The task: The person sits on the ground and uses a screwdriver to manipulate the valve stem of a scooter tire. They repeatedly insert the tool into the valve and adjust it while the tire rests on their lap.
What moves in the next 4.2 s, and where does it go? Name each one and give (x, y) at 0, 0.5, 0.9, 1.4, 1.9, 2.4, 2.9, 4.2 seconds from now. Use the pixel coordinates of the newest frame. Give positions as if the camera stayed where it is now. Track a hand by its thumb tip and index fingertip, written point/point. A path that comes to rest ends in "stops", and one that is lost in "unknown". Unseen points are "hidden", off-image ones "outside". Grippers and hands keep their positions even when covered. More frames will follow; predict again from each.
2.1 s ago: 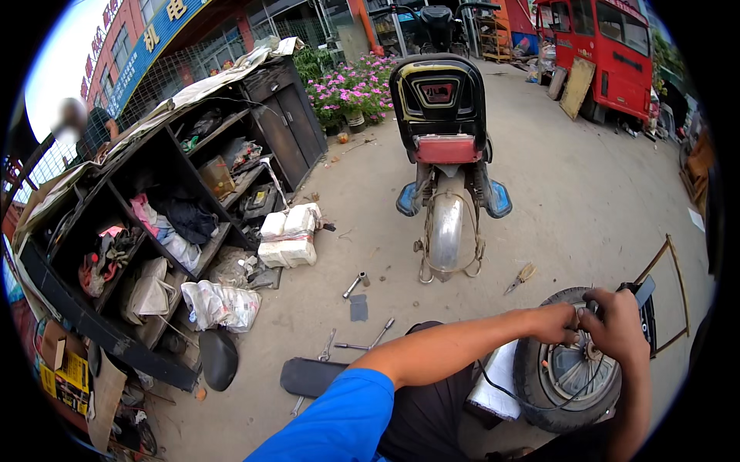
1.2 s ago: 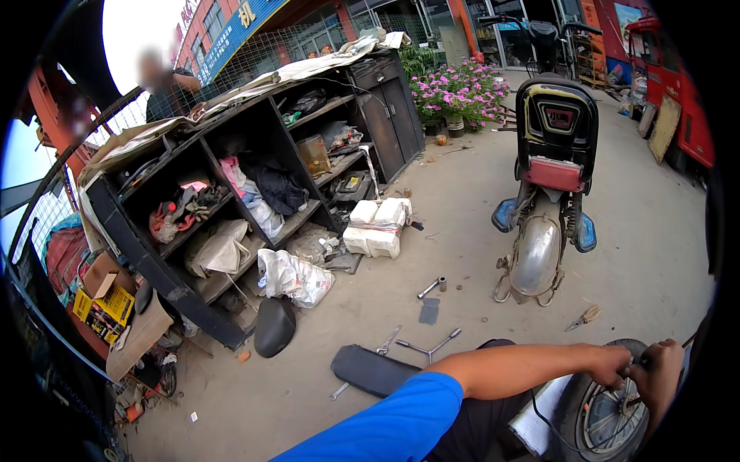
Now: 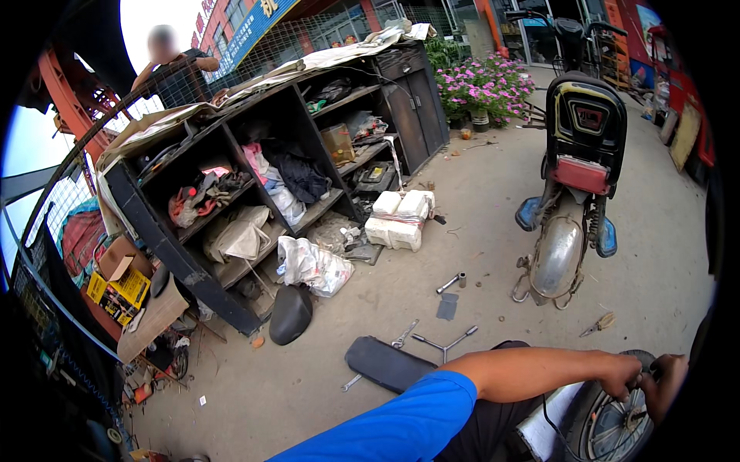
green and black T-handle screwdriver: (652, 373) (653, 373) (652, 370) (646, 371) (641, 386) (647, 373) (651, 368) (635, 390)
right hand: (647, 386)/(660, 370) (646, 387)/(660, 369) (647, 387)/(660, 370) (652, 374)/(659, 361) (640, 410)/(650, 378) (643, 389)/(655, 378) (652, 372)/(658, 353) (653, 375)/(650, 367)

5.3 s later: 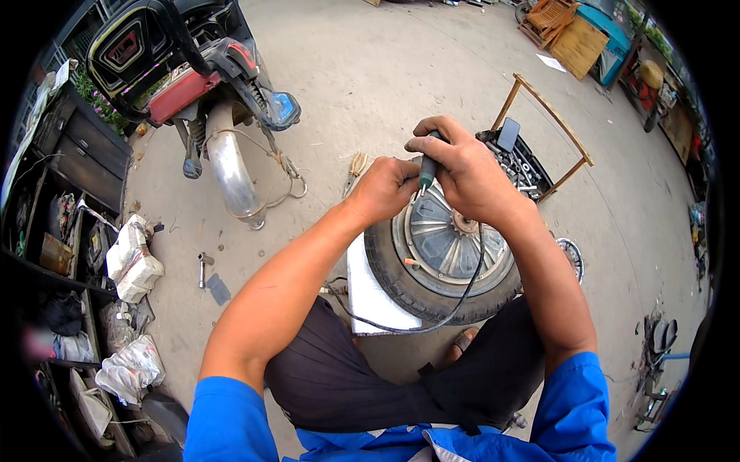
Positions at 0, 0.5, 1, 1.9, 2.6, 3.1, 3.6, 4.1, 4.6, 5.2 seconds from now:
green and black T-handle screwdriver: (429, 165) (428, 163) (427, 165) (435, 140) (437, 152) (417, 151) (435, 159) (426, 156) (427, 149) (430, 150)
left hand: (425, 179)/(422, 185) (419, 184)/(417, 183) (420, 182)/(419, 186) (443, 177)/(437, 168) (426, 148)/(434, 150) (429, 157)/(440, 159) (430, 149)/(443, 159) (415, 137)/(436, 151) (421, 144)/(443, 156) (419, 144)/(435, 155)
right hand: (434, 175)/(417, 146) (434, 173)/(418, 146) (435, 174)/(416, 146) (435, 144)/(439, 131) (446, 164)/(464, 173) (439, 142)/(450, 150) (439, 153)/(439, 135) (442, 158)/(436, 141) (445, 143)/(447, 133) (448, 146)/(461, 138)

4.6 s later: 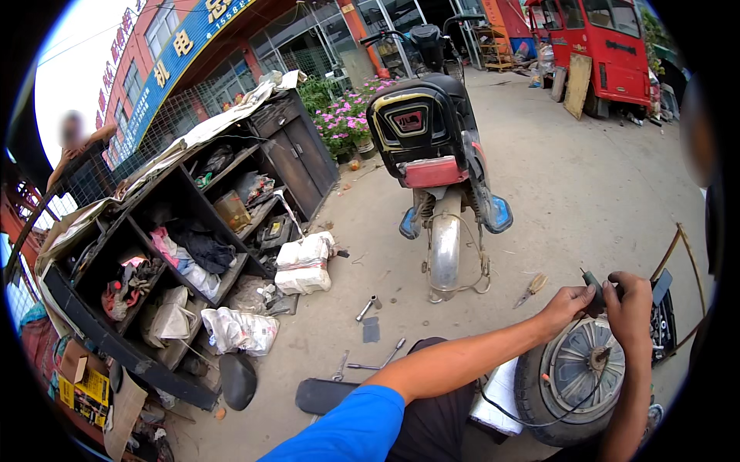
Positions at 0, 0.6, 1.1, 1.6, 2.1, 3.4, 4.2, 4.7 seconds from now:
right hand: (608, 289)/(612, 281) (610, 292)/(620, 287) (596, 305)/(601, 282) (605, 292)/(610, 280) (606, 295)/(618, 281) (599, 296)/(605, 288) (602, 289)/(614, 292) (597, 308)/(589, 279)

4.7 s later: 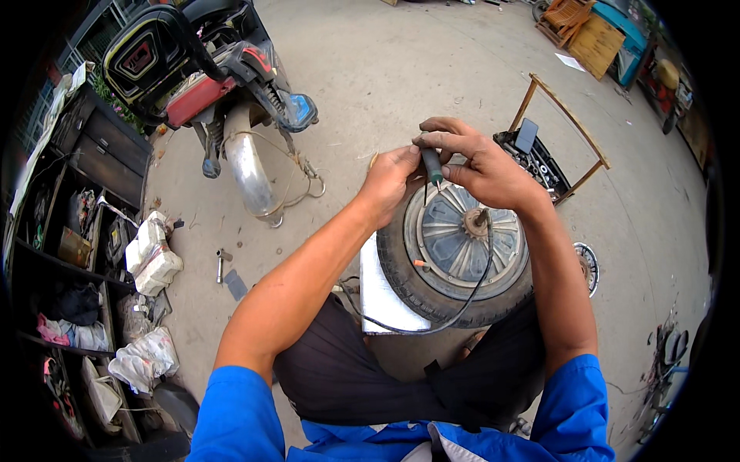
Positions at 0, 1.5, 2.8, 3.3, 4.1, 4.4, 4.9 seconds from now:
green and black T-handle screwdriver: (431, 162) (469, 142) (470, 125) (466, 130) stops
left hand: (416, 143)/(438, 152) (459, 166)/(453, 168) (473, 150)/(457, 113) (470, 125)/(473, 125) (458, 125)/(476, 137) (456, 118)/(467, 127) (465, 130)/(474, 127)
right hand: (448, 170)/(422, 141) (467, 144)/(463, 114) (475, 120)/(479, 100) (489, 126)/(490, 121) (486, 134)/(488, 123) (473, 138)/(471, 116) (490, 121)/(490, 110)

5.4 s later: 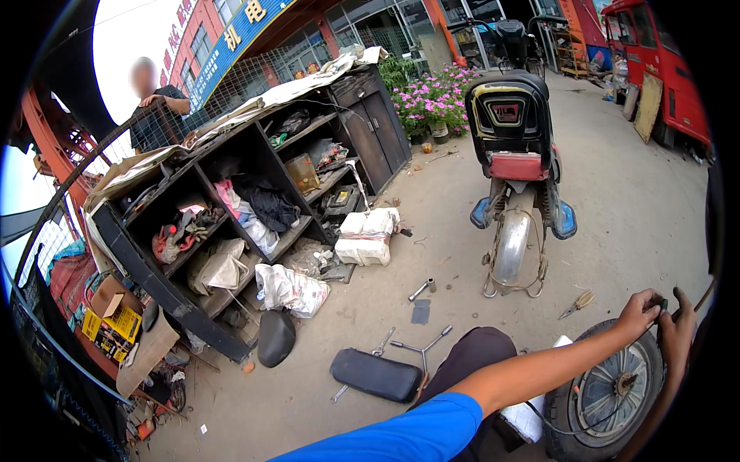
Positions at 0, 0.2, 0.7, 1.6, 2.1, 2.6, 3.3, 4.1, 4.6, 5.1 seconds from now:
left hand: (660, 305)/(661, 302) (662, 330)/(669, 311) (655, 287)/(656, 309) (659, 302)/(661, 316) (657, 323)/(665, 304) (657, 298)/(660, 320) (657, 307)/(657, 311) (657, 303)/(659, 300) (658, 315)/(661, 321) (661, 286)/(663, 312)
right hand: (670, 318)/(680, 292) (672, 318)/(680, 295) (670, 319)/(677, 312) (672, 322)/(676, 317) (666, 319)/(671, 298) (668, 316)/(670, 325) (650, 333)/(673, 299) (657, 328)/(662, 313) (664, 313)/(668, 311) (656, 322)/(667, 303)

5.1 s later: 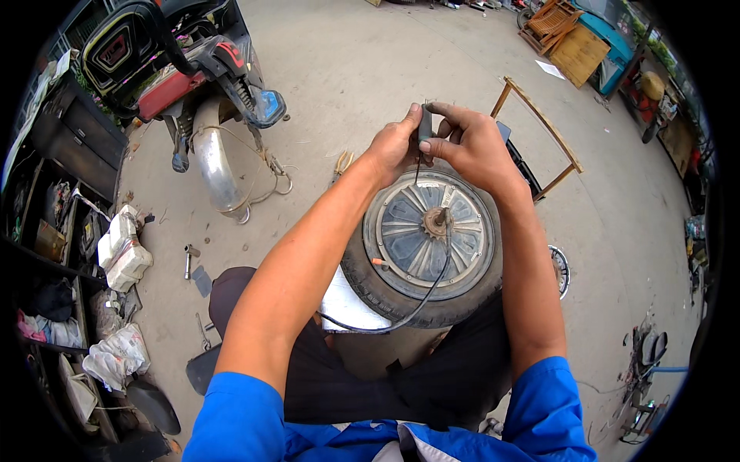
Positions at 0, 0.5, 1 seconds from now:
left hand: (415, 106)/(438, 129) (422, 153)/(429, 147) (417, 162)/(416, 162)

